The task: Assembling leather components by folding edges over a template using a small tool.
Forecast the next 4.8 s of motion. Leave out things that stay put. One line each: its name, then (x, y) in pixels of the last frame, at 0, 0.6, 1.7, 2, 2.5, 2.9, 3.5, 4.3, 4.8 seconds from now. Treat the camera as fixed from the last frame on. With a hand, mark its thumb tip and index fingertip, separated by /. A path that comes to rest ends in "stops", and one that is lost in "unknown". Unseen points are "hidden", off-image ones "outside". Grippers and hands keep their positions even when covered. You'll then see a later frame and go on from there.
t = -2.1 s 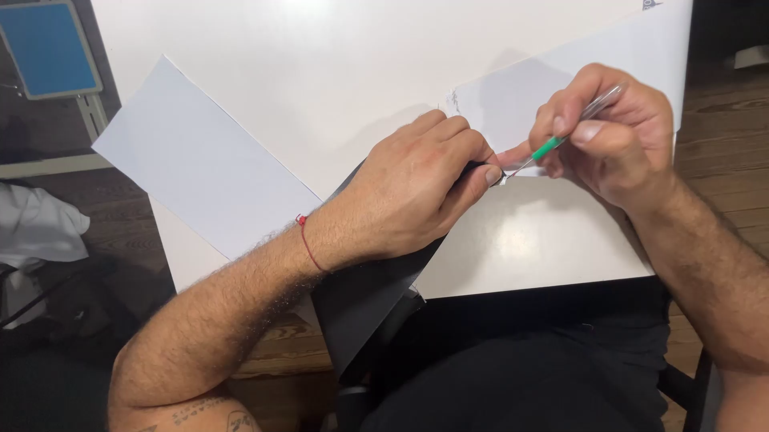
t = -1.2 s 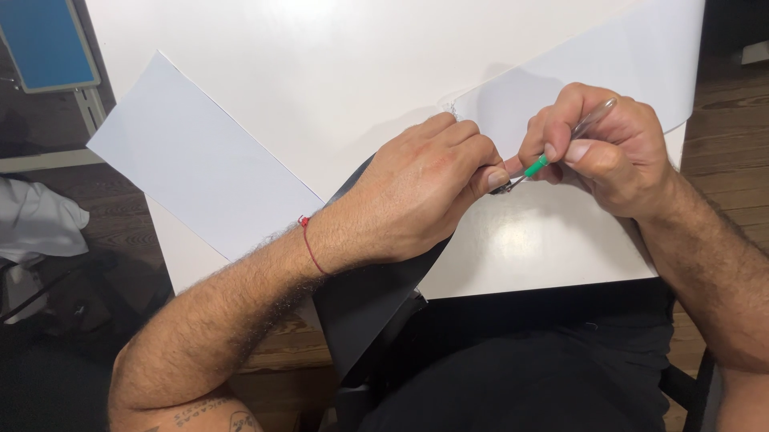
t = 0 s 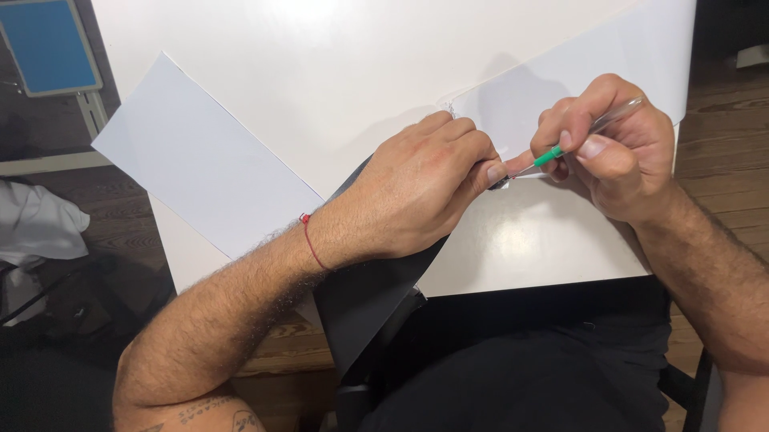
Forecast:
green-handled seam ripper: (562, 148) (553, 151) (559, 147) (562, 148) (556, 153) (554, 145) (561, 145) (701, 60) (646, 200)
black leather strip: (367, 286) (366, 283) (365, 282) (365, 282) (362, 282) (361, 278) (361, 278) (367, 284) (383, 322)
white fabric strip: (565, 77) (563, 78) (571, 75) (569, 76) (568, 79) (566, 75) (566, 76) (572, 87) (630, 126)
left hand: (499, 167)/(476, 181) (507, 175)/(474, 177) (499, 172)/(477, 179) (498, 169)/(479, 178) (498, 170)/(476, 177) (495, 169)/(472, 178) (496, 167)/(476, 176) (498, 170)/(481, 176) (535, 227)/(514, 210)
right hand: (577, 139)/(573, 143) (568, 140)/(559, 148) (575, 139)/(569, 143) (578, 139)/(572, 145) (573, 146)/(568, 146) (571, 138)/(563, 142) (578, 134)/(573, 138) (669, 107)/(669, 90) (531, 215)/(601, 239)

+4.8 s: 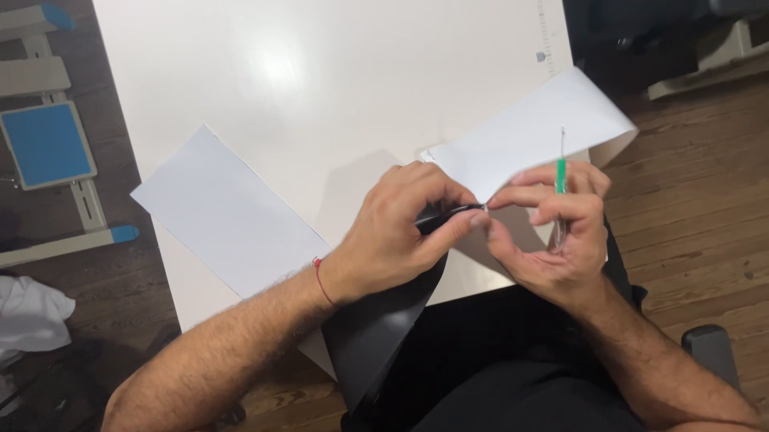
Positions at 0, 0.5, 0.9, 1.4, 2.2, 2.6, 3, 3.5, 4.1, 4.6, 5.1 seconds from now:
green-handled seam ripper: (561, 187) (522, 145) (477, 105) (518, 110) (502, 126) (522, 217) (511, 236) (505, 235) (490, 233) (495, 229) (496, 230)
black leather strip: (375, 318) (366, 290) (365, 268) (377, 266) (369, 259) (369, 273) (351, 285) stops
white fabric strip: (535, 134) (485, 150) (563, 135) (504, 155) (501, 165) (518, 140) (510, 145) (507, 145) (503, 147) (497, 147) (495, 147)
left hand: (484, 219)/(467, 209) (463, 200)/(451, 202) (453, 180)/(434, 198) (457, 165)/(447, 139) (431, 145)/(432, 167) (439, 164)/(428, 185) (431, 172)/(416, 191) (424, 168)/(414, 192) (415, 165)/(408, 194) (408, 165)/(398, 197) (407, 166)/(398, 197)
right hand: (484, 215)/(536, 221) (555, 119)/(509, 145) (526, 110)/(479, 115) (549, 77)/(516, 105) (530, 100)/(506, 119) (548, 245)/(540, 227) (528, 271)/(527, 244) (523, 272)/(521, 246) (495, 267)/(499, 246) (504, 261)/(501, 237) (509, 264)/(505, 240)

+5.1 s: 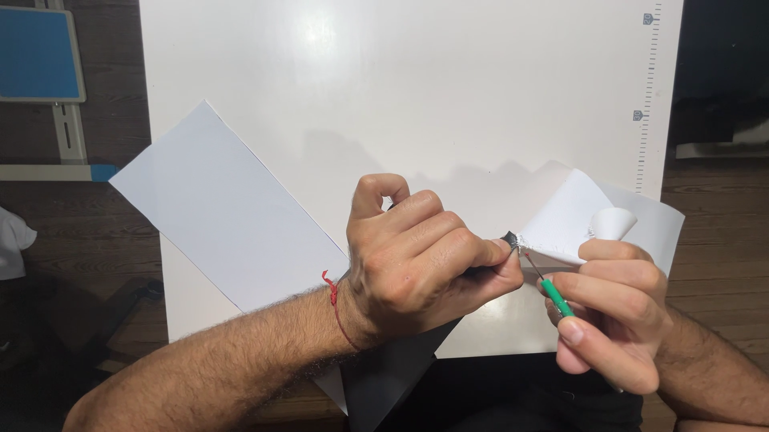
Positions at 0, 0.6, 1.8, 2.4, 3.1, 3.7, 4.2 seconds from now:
green-handled seam ripper: (567, 313) (564, 312) (561, 307) (568, 307) (550, 273) (592, 295) (579, 298)
black leather strip: (394, 358) (394, 359) (405, 351) (413, 351) (411, 362) (410, 351) (403, 356)
white fabric strip: (589, 218) (587, 218) (576, 214) (580, 218) (558, 209) (582, 212) (585, 207)
left hand: (494, 226)/(477, 261) (493, 226)/(477, 262) (506, 229)/(485, 248) (512, 243)/(503, 241) (528, 253)/(507, 260) (517, 227)/(503, 240) (513, 226)/(499, 241)
right hand: (575, 356)/(579, 330) (569, 350)/(576, 329) (555, 326)/(558, 317) (566, 338)/(573, 322) (535, 288)/(541, 282) (607, 337)/(606, 310) (585, 348)/(590, 313)

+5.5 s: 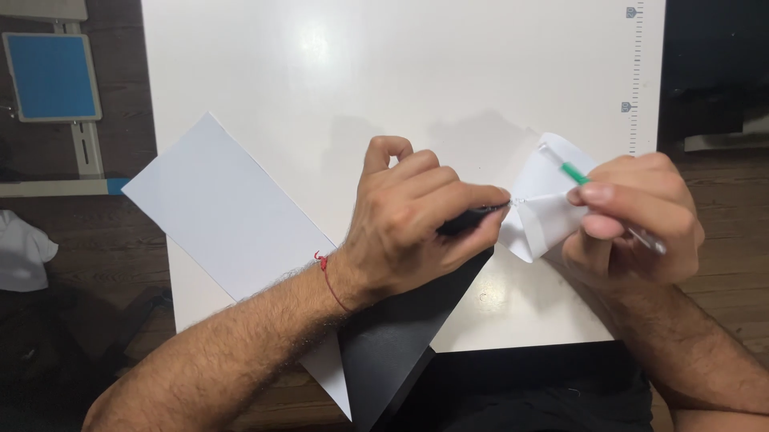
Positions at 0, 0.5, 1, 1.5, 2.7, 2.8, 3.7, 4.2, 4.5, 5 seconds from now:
green-handled seam ripper: (586, 184) (573, 231) (559, 225) (584, 191) (623, 199) (626, 199) outside outside outside outside
black leather strip: (396, 324) (396, 322) (396, 324) (397, 310) (349, 162) stops
white fabric strip: (555, 202) (559, 193) (555, 190) (549, 208) (586, 176) (597, 184) outside outside outside outside
left hand: (507, 205)/(498, 201) (495, 197)/(494, 207) (492, 201)/(487, 214) (486, 182)/(479, 172) (488, 149)/(528, 111) (551, 117)/(533, 119) outside outside unknown
right hand: (602, 221)/(596, 194) (602, 260)/(586, 231) (574, 248)/(561, 219) (604, 213)/(593, 191) (566, 243)/(598, 191) (567, 255)/(593, 203) outside outside outside outside

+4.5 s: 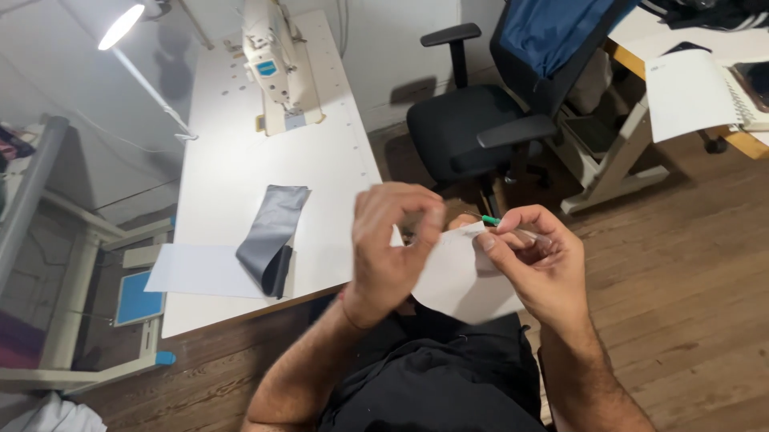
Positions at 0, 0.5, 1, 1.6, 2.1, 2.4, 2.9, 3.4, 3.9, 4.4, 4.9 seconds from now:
green-handled seam ripper: (502, 226) (517, 224) (526, 211) (516, 209) (526, 206) (513, 205) (533, 196) (529, 195) (521, 200) (503, 205) (465, 194)
white fabric strip: (463, 278) (471, 275) (472, 267) (473, 258) (477, 264) (470, 258) (488, 248) (486, 239) (487, 248) (481, 249) (444, 248)
left hand: (439, 206)/(439, 209) (487, 221)/(487, 219) (419, 175)/(431, 192) (472, 223)/(469, 215) (467, 236)/(444, 195) (444, 196)/(446, 200) (456, 208)/(441, 201) (471, 200)/(454, 177) (469, 192)/(465, 193) (478, 208)/(473, 207) (440, 206)/(438, 205)
right hand: (487, 239)/(500, 232) (498, 238)/(513, 230) (504, 227)/(523, 219) (484, 229)/(515, 210) (499, 225)/(529, 210) (478, 225)/(512, 209) (502, 215)/(535, 201) (498, 214)/(528, 199) (497, 218)/(522, 203) (489, 221)/(502, 207) (459, 210)/(465, 193)

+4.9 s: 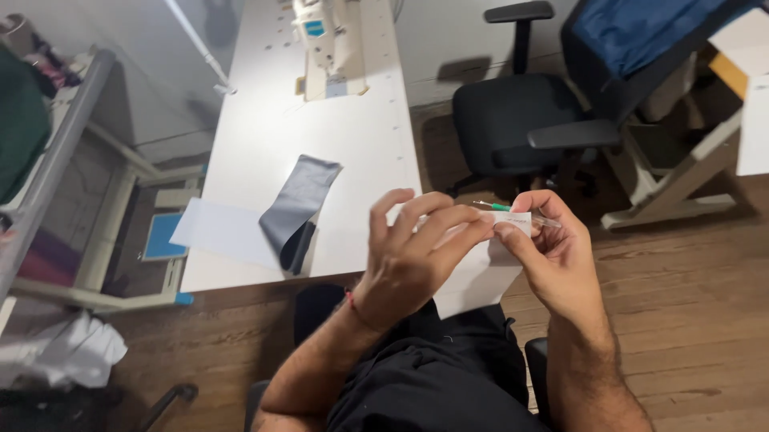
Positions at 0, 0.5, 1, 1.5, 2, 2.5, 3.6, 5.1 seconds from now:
green-handled seam ripper: (511, 210) (473, 199) (515, 187) (568, 202) (645, 233) (619, 229) (597, 198) (578, 211)
white fabric strip: (478, 269) (437, 246) (463, 238) (516, 250) (565, 279) (554, 282) (535, 255) (529, 264)
left hand: (485, 227)/(483, 226) (364, 177)/(363, 180) (463, 181)/(467, 184) (522, 211)/(515, 206) (566, 219)/(561, 198) (559, 197)/(557, 201) (530, 207)/(521, 204) (530, 217)/(530, 207)
right hand: (500, 227)/(511, 209) (465, 214)/(470, 198) (475, 209)/(505, 187) (526, 219)/(569, 208) (587, 241)/(637, 233) (572, 241)/(614, 230) (551, 219)/(597, 202) (552, 227)/(577, 217)

